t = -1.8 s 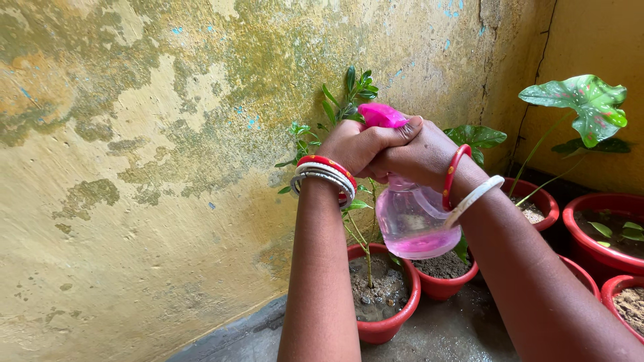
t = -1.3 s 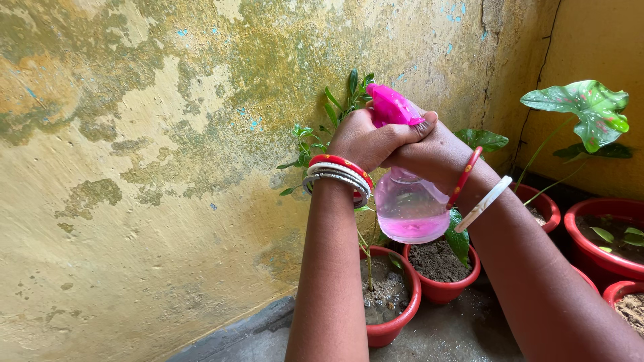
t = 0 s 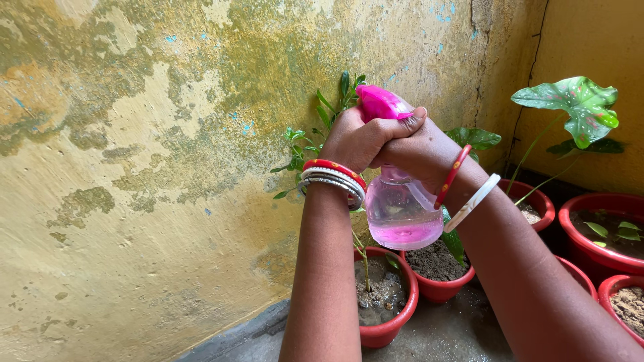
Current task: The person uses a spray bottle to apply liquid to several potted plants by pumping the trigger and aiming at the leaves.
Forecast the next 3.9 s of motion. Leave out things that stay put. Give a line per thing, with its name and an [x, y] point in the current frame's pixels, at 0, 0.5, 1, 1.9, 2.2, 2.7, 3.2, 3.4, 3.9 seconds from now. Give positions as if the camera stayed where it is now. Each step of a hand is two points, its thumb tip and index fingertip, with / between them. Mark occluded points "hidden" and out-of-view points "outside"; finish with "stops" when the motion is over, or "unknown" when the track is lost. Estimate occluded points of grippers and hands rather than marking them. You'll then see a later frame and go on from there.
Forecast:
clear spray bottle with pink trigger head: [399, 183] [400, 180] [399, 183] [397, 180] [400, 181] [394, 180] [400, 178] [399, 178] [418, 172]
left hand: [417, 115]/[410, 120] [418, 117]/[409, 122] [415, 118]/[407, 122] [421, 116]/[410, 119] [418, 119]/[412, 123] [415, 117]/[406, 119] [423, 111]/[413, 116] [424, 111]/[415, 118] [446, 100]/[434, 107]
right hand: [362, 155]/[359, 128] [363, 150]/[362, 125] [365, 156]/[357, 121] [363, 150]/[361, 125] [369, 150]/[364, 122] [360, 152]/[358, 127] [367, 145]/[365, 124] [368, 153]/[364, 125] [384, 141]/[380, 113]

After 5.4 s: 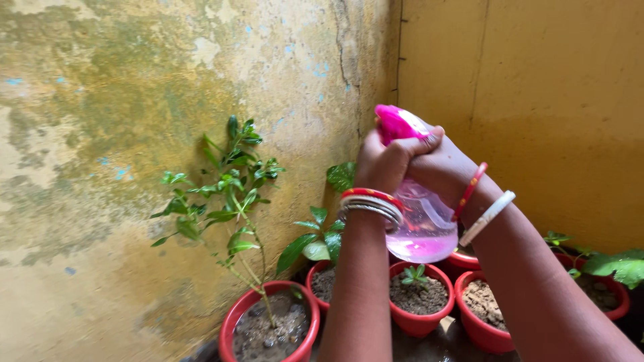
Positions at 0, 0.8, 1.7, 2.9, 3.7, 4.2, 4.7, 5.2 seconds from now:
clear spray bottle with pink trigger head: [415, 198] [484, 213] [461, 231] [461, 207] [459, 206] [463, 207] [459, 205] [465, 208]
left hand: [433, 132]/[417, 125] [503, 154]/[496, 148] [474, 177]/[468, 175] [472, 155]/[465, 150] [467, 154]/[462, 149] [475, 154]/[465, 149] [473, 154]/[461, 146] [475, 162]/[466, 157]
right hand: [387, 160]/[379, 128] [456, 174]/[450, 154] [440, 192]/[436, 180] [437, 174]/[434, 152] [433, 173]/[431, 150] [435, 173]/[432, 151] [432, 172]/[431, 154] [441, 178]/[442, 159]

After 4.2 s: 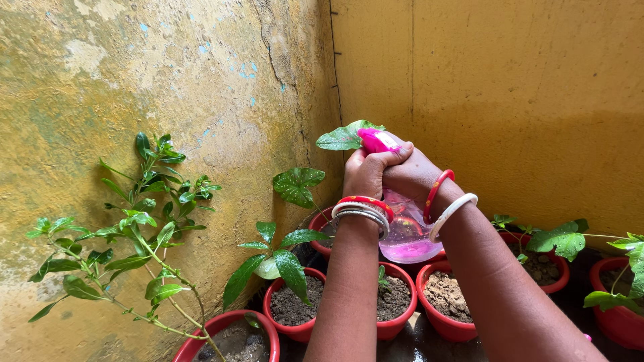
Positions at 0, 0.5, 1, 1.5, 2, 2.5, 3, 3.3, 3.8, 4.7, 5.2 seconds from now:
clear spray bottle with pink trigger head: [401, 205] [397, 203] [404, 204] [437, 210] [455, 216] [484, 219] [487, 210] [455, 211] [391, 222] [339, 247] [356, 239]
left hand: [404, 145]/[395, 140] [402, 146]/[391, 137] [406, 154]/[397, 149] [440, 152]/[419, 145] [456, 159]/[442, 157] [494, 158]/[473, 152] [501, 146]/[472, 139] [466, 148]/[440, 141] [399, 162]/[383, 153] [339, 197]/[334, 193] [355, 188]/[351, 183]
right hand: [367, 171]/[361, 146] [364, 170]/[361, 149] [376, 175]/[375, 153] [402, 183]/[391, 161] [417, 183]/[409, 163] [446, 180]/[440, 157] [448, 173]/[438, 135] [416, 174]/[406, 142] [358, 184]/[354, 167] [315, 216]/[309, 193] [331, 204]/[330, 181]

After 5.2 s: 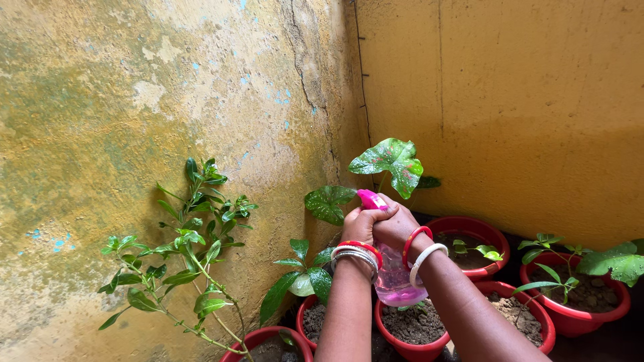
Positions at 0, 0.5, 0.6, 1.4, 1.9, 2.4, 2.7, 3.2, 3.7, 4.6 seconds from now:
clear spray bottle with pink trigger head: [390, 256] [412, 249] [418, 248] [488, 253] [507, 257] [493, 248] [483, 242] [464, 231] [445, 230] [421, 236]
left hand: [389, 207]/[385, 202] [415, 199]/[406, 189] [422, 197]/[412, 187] [491, 201]/[480, 194] [508, 203]/[499, 199] [500, 197]/[486, 188] [488, 190]/[475, 181] [469, 174]/[454, 164] [447, 172]/[431, 163] [422, 179]/[405, 170]
right hand: [366, 222]/[364, 200] [381, 216]/[378, 188] [388, 214]/[385, 187] [454, 220]/[448, 198] [471, 221]/[469, 202] [460, 213]/[457, 185] [451, 205]/[448, 183] [427, 193]/[423, 165] [406, 194]/[404, 174] [384, 205]/[379, 184]

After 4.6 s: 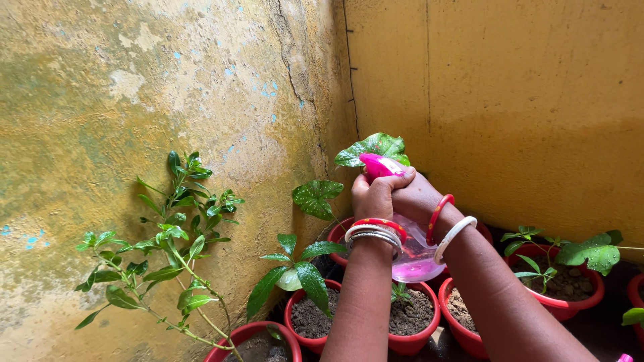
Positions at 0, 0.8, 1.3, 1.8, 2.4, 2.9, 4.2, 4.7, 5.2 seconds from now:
clear spray bottle with pink trigger head: [406, 227] [400, 227] [412, 226] [432, 224] [451, 224] [453, 225] [436, 223] stops
left hand: [408, 170]/[391, 162] [400, 170]/[382, 161] [409, 168]/[394, 160] [432, 166]/[413, 158] [450, 165]/[431, 158] [450, 163]/[433, 158] [435, 163]/[417, 155] stops
right hand: [371, 196]/[365, 175] [362, 194]/[356, 177] [374, 193]/[370, 176] [392, 192]/[387, 176] [408, 190]/[400, 170] [409, 187]/[404, 169] [392, 184]/[387, 161] [390, 186]/[384, 164] [393, 185]/[389, 164]

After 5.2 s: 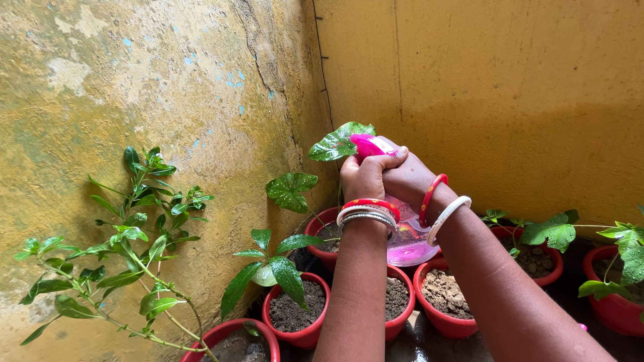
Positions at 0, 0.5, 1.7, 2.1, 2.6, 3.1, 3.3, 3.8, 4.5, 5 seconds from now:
clear spray bottle with pink trigger head: [404, 209] [406, 211] [378, 220] [343, 246] [312, 255] [271, 236] [261, 237] [270, 243] [174, 280] [147, 290]
left hand: [400, 150]/[384, 143] [401, 150]/[386, 145] [374, 156]/[355, 150] [327, 185]/[314, 186] [286, 198]/[278, 195] [260, 164]/[245, 151] [248, 160]/[236, 146] [255, 177]/[238, 172] [142, 214]/[127, 211] [118, 223]/[106, 215]
right hand: [362, 174]/[358, 153] [362, 175]/[360, 155] [336, 184]/[336, 173] [304, 215]/[296, 195] [272, 227]/[262, 206] [223, 192]/[219, 168] [212, 193]/[207, 165] [219, 210]/[214, 190] [105, 256]/[102, 238] [72, 262]/[72, 233]

